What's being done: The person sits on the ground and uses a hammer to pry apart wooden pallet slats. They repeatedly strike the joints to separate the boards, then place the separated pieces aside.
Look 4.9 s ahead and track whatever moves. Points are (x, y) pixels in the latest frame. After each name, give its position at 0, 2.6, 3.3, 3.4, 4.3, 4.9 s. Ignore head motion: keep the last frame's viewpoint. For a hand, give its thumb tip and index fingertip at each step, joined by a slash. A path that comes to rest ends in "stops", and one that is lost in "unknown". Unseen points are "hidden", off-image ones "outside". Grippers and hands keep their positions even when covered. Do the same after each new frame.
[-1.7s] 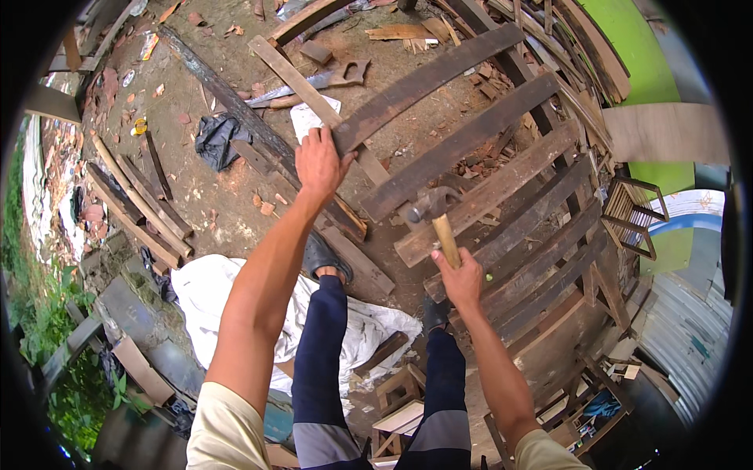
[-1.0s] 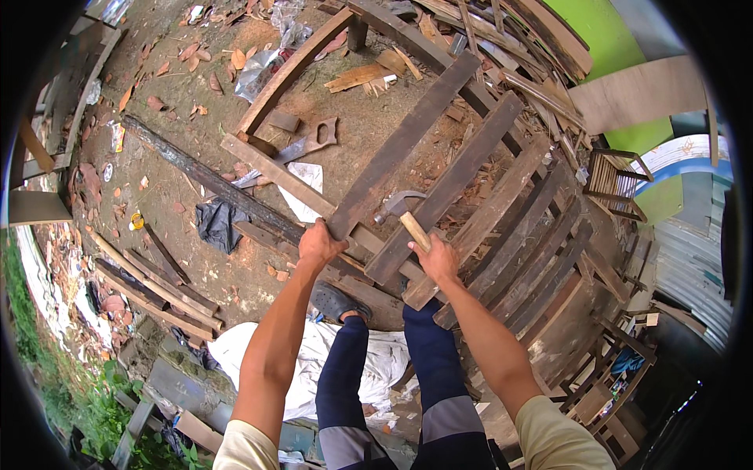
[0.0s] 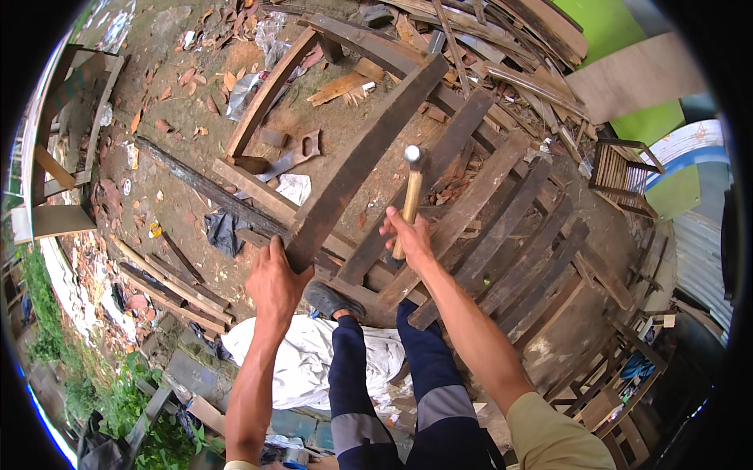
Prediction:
claw hammer with wooden handle: (412, 194) (376, 380) (386, 385) (387, 383) (385, 387) (390, 383)
dark wooden slat: (367, 147) (338, 379) (363, 396) (364, 394) (360, 388) (350, 399)
left hand: (310, 270)/(278, 238) (380, 396)/(359, 396) (395, 412)/(369, 401) (389, 412)/(367, 399) (366, 396)/(383, 384) (348, 408)/(364, 399)
right hand: (391, 205)/(393, 214) (386, 399)/(389, 390) (386, 394)/(385, 387) (387, 393)/(385, 386) (392, 399)/(392, 388) (396, 398)/(398, 385)

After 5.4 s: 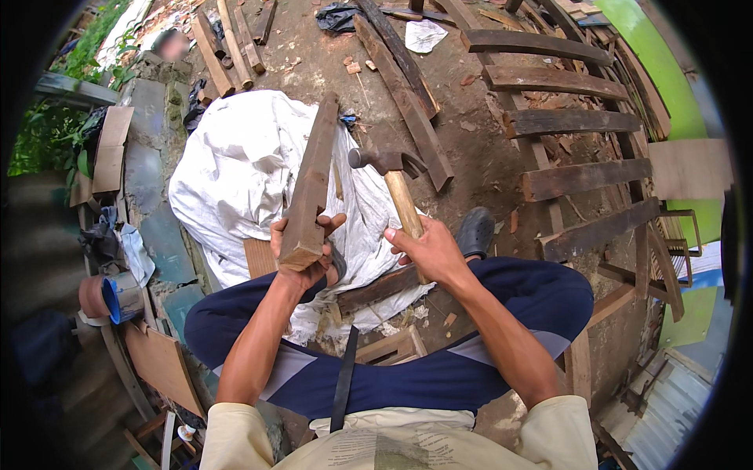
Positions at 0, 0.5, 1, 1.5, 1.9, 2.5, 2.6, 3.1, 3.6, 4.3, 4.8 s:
claw hammer with wooden handle: (398, 188) (409, 200) (455, 222) (452, 208) (481, 182) (445, 263) (449, 261) (454, 275) (416, 246) (400, 252) (412, 254)
dark wooden slat: (313, 179) (356, 179) (386, 170) (373, 176) (336, 179) (350, 184) (347, 188) (346, 186) (330, 185) stops
left hand: (280, 216)/(327, 210) (354, 199)/(381, 212) (380, 181)/(369, 209) (382, 155)/(392, 164) (337, 165)/(349, 170) (342, 164)/(361, 171) (342, 166)/(361, 173) (338, 164)/(360, 182) (326, 164)/(349, 182) (320, 165)/(343, 185) (319, 165)/(343, 183)
right hand: (387, 231)/(397, 236) (386, 239)/(395, 237) (429, 234)/(427, 235) (432, 227)/(431, 233) (464, 232)/(469, 224) (437, 270)/(450, 263) (438, 267)/(451, 261) (435, 259)/(450, 263) (429, 255)/(443, 264) (412, 256)/(429, 261) (414, 249)/(432, 254)

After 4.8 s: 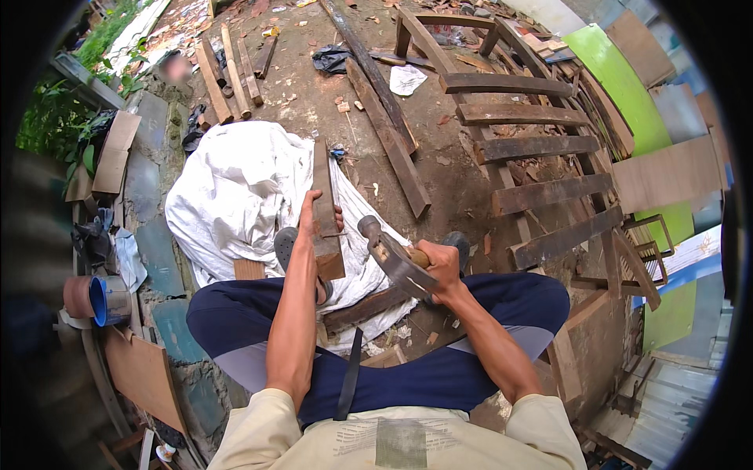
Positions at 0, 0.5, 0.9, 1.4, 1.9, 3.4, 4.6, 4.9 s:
claw hammer with wooden handle: (402, 260) (415, 220) (410, 221) (411, 199) (439, 218) (428, 232) (415, 238) (415, 200)
dark wooden slat: (325, 206) (333, 199) (301, 189) (302, 229) (325, 262) (320, 248) stops
left hand: (318, 186)/(338, 205) (325, 196)/(350, 202) (300, 202)/(314, 195) (320, 218)/(321, 217) (340, 241)/(349, 246) (343, 251)/(339, 231) (354, 254)/(350, 223) (354, 254)/(346, 224)
right hand: (404, 255)/(419, 259) (396, 253)/(406, 253) (391, 267)/(409, 268) (398, 245)/(405, 225) (424, 245)/(431, 248) (421, 253)/(430, 260) (415, 252)/(420, 256) (407, 215)/(413, 224)

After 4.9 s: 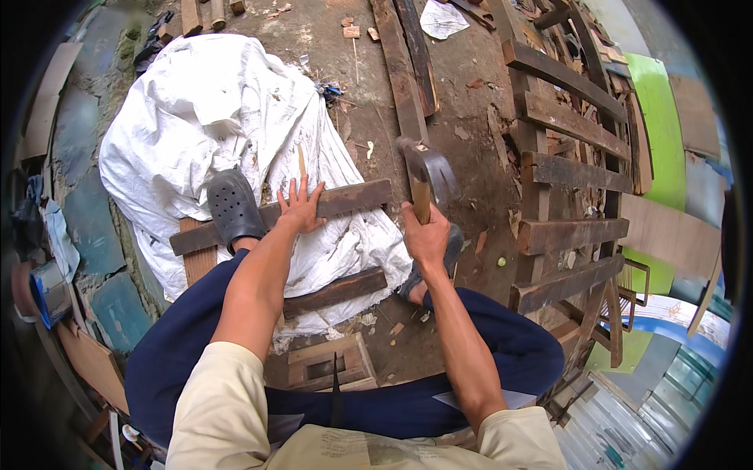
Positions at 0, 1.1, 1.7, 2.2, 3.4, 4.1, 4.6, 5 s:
claw hammer with wooden handle: (422, 188) (474, 274) (456, 256) (454, 272) (443, 275) (418, 272) (415, 277) (411, 285)
dark wooden slat: (282, 215) (285, 211) (276, 185) (279, 177) stops
small wooden block: hidden hidden (389, 187) (389, 187) (376, 188) (353, 234) (397, 189) (440, 155)
left hand: (326, 223)/(322, 183) (323, 211)/(312, 180) (297, 157)/(292, 152) (353, 186)/(357, 174) (377, 181)/(378, 203) (359, 239)/(359, 248) (398, 209)/(387, 200) (371, 180)/(365, 160)
right hand: (408, 208)/(411, 217) (469, 307)/(483, 307) (457, 293)/(475, 299) (458, 305)/(475, 303) (461, 299)/(459, 295) (438, 304)/(439, 293) (432, 293)/(431, 289) (427, 303)/(425, 300)

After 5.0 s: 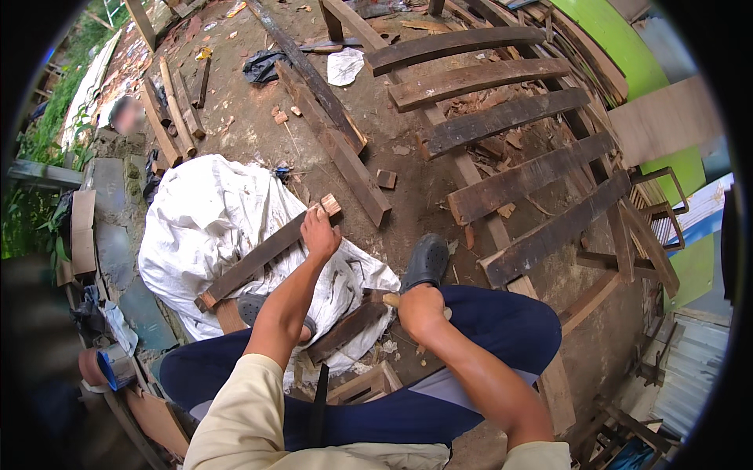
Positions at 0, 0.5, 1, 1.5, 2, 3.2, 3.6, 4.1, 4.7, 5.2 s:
claw hammer with wooden handle: (388, 300) (390, 298) (394, 288) (393, 298) (391, 296) (389, 317) (386, 310) stops
dark wooden slat: (268, 250) (268, 250) (268, 250) (273, 261) (271, 268) (277, 262) stops
small wooden block: (386, 179) (386, 179) (386, 179) (386, 179) (386, 179) (341, 213) (334, 227) stops
left hand: (337, 227)/(327, 213) (322, 205)/(320, 203) (314, 199)/(309, 201) (336, 242)/(323, 220) (336, 237)/(327, 226) (346, 221)/(344, 193) (352, 240)/(339, 209) stops
right hand: (409, 311)/(410, 309) (412, 308)/(415, 306) (412, 299)/(418, 296) (413, 311)/(417, 306) (412, 309)/(416, 308) (411, 331)/(415, 329) (407, 322)/(411, 318) stops

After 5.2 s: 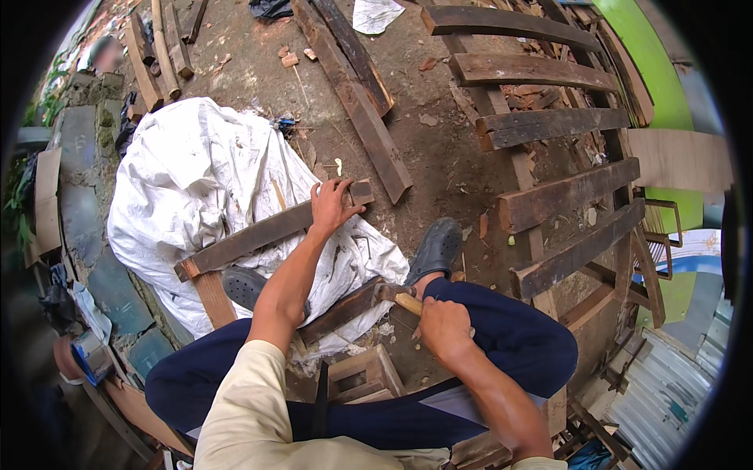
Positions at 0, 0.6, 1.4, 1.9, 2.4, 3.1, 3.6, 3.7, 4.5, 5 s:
dark wooden slat: (273, 229) (273, 229) (273, 229) (273, 229) (273, 229) (273, 226) (273, 233) (274, 234) (334, 276) (334, 276)
small wooden block: (342, 196) (344, 196) (346, 195) (342, 195) (337, 194) (338, 191) (346, 193) (347, 193) (456, 143) (519, 123)
left hand: (362, 211)/(350, 180) (355, 209)/(349, 180) (361, 206)/(352, 175) (357, 208)/(346, 178) (350, 206)/(344, 179) (356, 188)/(338, 179) (357, 202)/(341, 182) (356, 202)/(342, 180) (462, 169)/(450, 123) (483, 141)/(470, 93)
right hand: (427, 314)/(431, 311) (425, 319)/(433, 312) (425, 318)/(428, 313) (421, 320)/(426, 312) (421, 318)/(426, 309) (421, 319)/(421, 312) (421, 315)/(424, 310) (422, 314)/(424, 310) (419, 315)/(419, 313) (415, 309)/(415, 307)

